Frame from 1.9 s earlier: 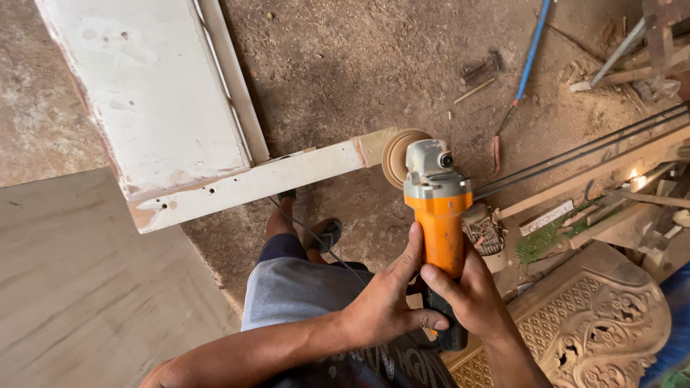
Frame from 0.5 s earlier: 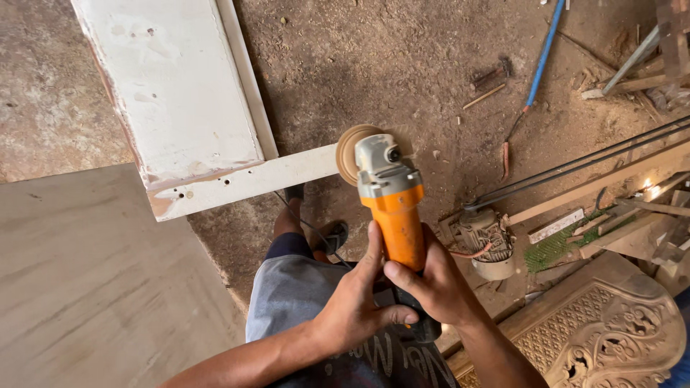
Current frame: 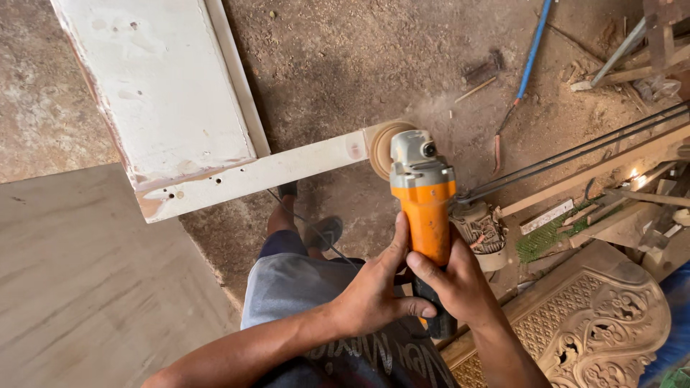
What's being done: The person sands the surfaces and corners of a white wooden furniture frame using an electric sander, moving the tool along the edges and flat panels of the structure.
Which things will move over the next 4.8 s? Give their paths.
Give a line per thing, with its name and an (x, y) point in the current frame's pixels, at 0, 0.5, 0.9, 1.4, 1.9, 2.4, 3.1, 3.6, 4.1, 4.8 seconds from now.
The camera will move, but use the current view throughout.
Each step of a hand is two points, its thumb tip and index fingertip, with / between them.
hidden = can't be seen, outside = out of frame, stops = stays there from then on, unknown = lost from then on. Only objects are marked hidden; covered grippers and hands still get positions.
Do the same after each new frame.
orange electric angle grinder with sanding disc: (425, 207) (409, 221) (436, 218) (432, 212) (416, 217) (429, 207) (433, 194) (379, 203) (444, 188) (431, 212)
left hand: (433, 316)/(396, 208) (423, 331)/(382, 226) (439, 325)/(407, 218) (436, 324)/(404, 213) (430, 325)/(389, 220) (435, 320)/(399, 210) (435, 304)/(401, 195) (405, 312)/(353, 209) (444, 295)/(412, 186) (441, 316)/(404, 211)
right hand: (413, 261)/(414, 221) (402, 273)/(403, 232) (419, 270)/(417, 233) (422, 263)/(423, 221) (408, 267)/(412, 228) (420, 261)/(422, 223) (420, 247)/(416, 213) (379, 258)/(379, 224) (431, 235)/(429, 205) (419, 261)/(418, 230)

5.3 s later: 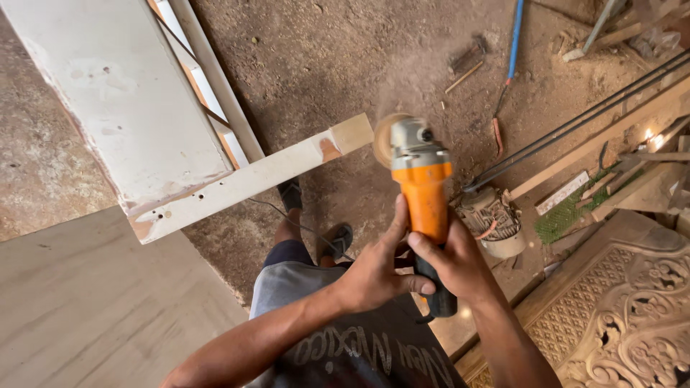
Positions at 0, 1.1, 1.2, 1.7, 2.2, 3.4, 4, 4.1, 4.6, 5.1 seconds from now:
orange electric angle grinder with sanding disc: (424, 192) (446, 194) (453, 202) (466, 236) (449, 261) (396, 224) (354, 224) (358, 227) (358, 188) (355, 185)
left hand: (430, 291)/(395, 195) (438, 293)/(418, 194) (443, 299)/(429, 201) (447, 330)/(439, 247) (222, 191)/(204, 154) (216, 196)/(222, 160) (224, 203)/(211, 172) (238, 200)/(223, 171) (284, 178)/(272, 151) (286, 177)/(275, 152)
right hand: (411, 243)/(408, 210) (428, 238)/(431, 208) (433, 248)/(437, 214) (439, 275)/(439, 246) (424, 310)/(420, 287) (373, 256)/(378, 236) (327, 252)/(339, 230) (326, 246)/(339, 227) (334, 200)/(341, 191) (331, 196)/(338, 188)

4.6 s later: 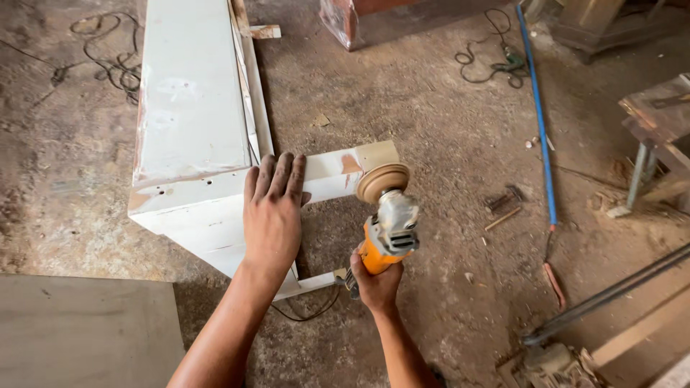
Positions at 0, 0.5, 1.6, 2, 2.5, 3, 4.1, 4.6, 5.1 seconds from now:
orange electric angle grinder with sanding disc: (384, 244) (380, 237) (381, 246) (370, 248) (391, 244) (371, 248) (373, 250) (365, 249) (382, 253)
right hand: (355, 254)/(364, 245) (352, 246)/(361, 239) (354, 253)/(367, 244) (342, 253)/(360, 242) (360, 251)/(378, 240) (344, 255)/(360, 244) (345, 254)/(361, 245) (338, 255)/(350, 247) (351, 255)/(359, 253)

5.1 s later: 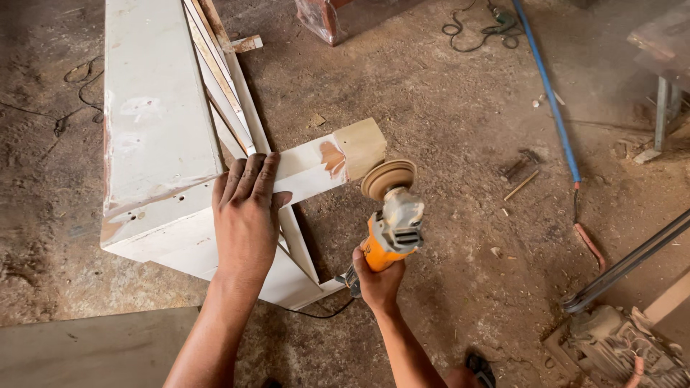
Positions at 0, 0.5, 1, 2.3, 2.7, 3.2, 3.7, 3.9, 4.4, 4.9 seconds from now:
orange electric angle grinder with sanding disc: (389, 241) (369, 245) (372, 246) (389, 239) (368, 240) (377, 239) (375, 235) (381, 234) (362, 238) (402, 224)
right hand: (357, 249)/(365, 245) (342, 252)/(349, 247) (345, 254)/(354, 246) (357, 247)/(365, 241) (344, 250)/(351, 245) (349, 247)/(356, 241) (347, 245)/(355, 239) (351, 243)/(359, 238) (335, 248)/(343, 238) (366, 235)/(375, 230)

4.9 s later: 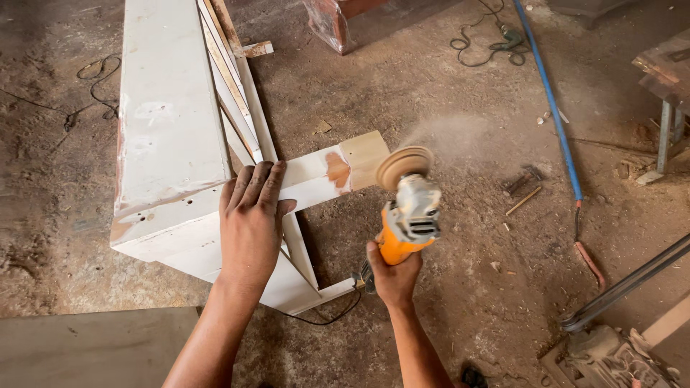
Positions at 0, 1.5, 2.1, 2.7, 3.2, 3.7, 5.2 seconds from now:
orange electric angle grinder with sanding disc: (404, 235) (386, 238) (377, 245) (362, 249) (392, 270) (367, 260) (349, 237)
left hand: (293, 202)/(279, 161) (243, 211)/(237, 173) (244, 212)/(240, 175) (271, 201)/(276, 160) (265, 200)/(272, 165) (265, 190)/(278, 160) (255, 190)/(266, 157)
right hand: (369, 244)/(378, 239) (356, 250)/(365, 243) (350, 255)/(357, 249) (336, 258)/(345, 251) (356, 279)/(366, 274) (337, 273)/(347, 265) (319, 249)/(311, 247)

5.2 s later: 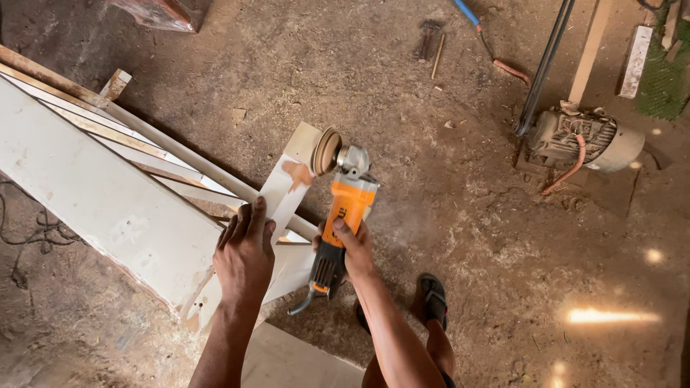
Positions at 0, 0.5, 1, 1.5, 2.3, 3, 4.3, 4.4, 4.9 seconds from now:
orange electric angle grinder with sanding disc: (349, 203) (350, 216) (364, 238) (429, 227) (384, 213) (395, 152) (443, 87) (450, 96) (419, 191)
left hand: (271, 223)/(259, 198) (273, 219)/(262, 195) (273, 219)/(262, 196) (306, 173)/(268, 152) (256, 246)/(222, 225) (257, 236)/(226, 213) (294, 209)/(255, 187) (328, 209)/(290, 192) (486, 227)/(428, 216)
right hand: (339, 225)/(330, 226) (342, 231)/(336, 229) (354, 256)/(347, 253) (417, 246)/(413, 243) (374, 249)/(385, 211) (385, 190)/(392, 162) (460, 104)/(450, 117) (465, 112)/(455, 119) (433, 209)/(429, 201)

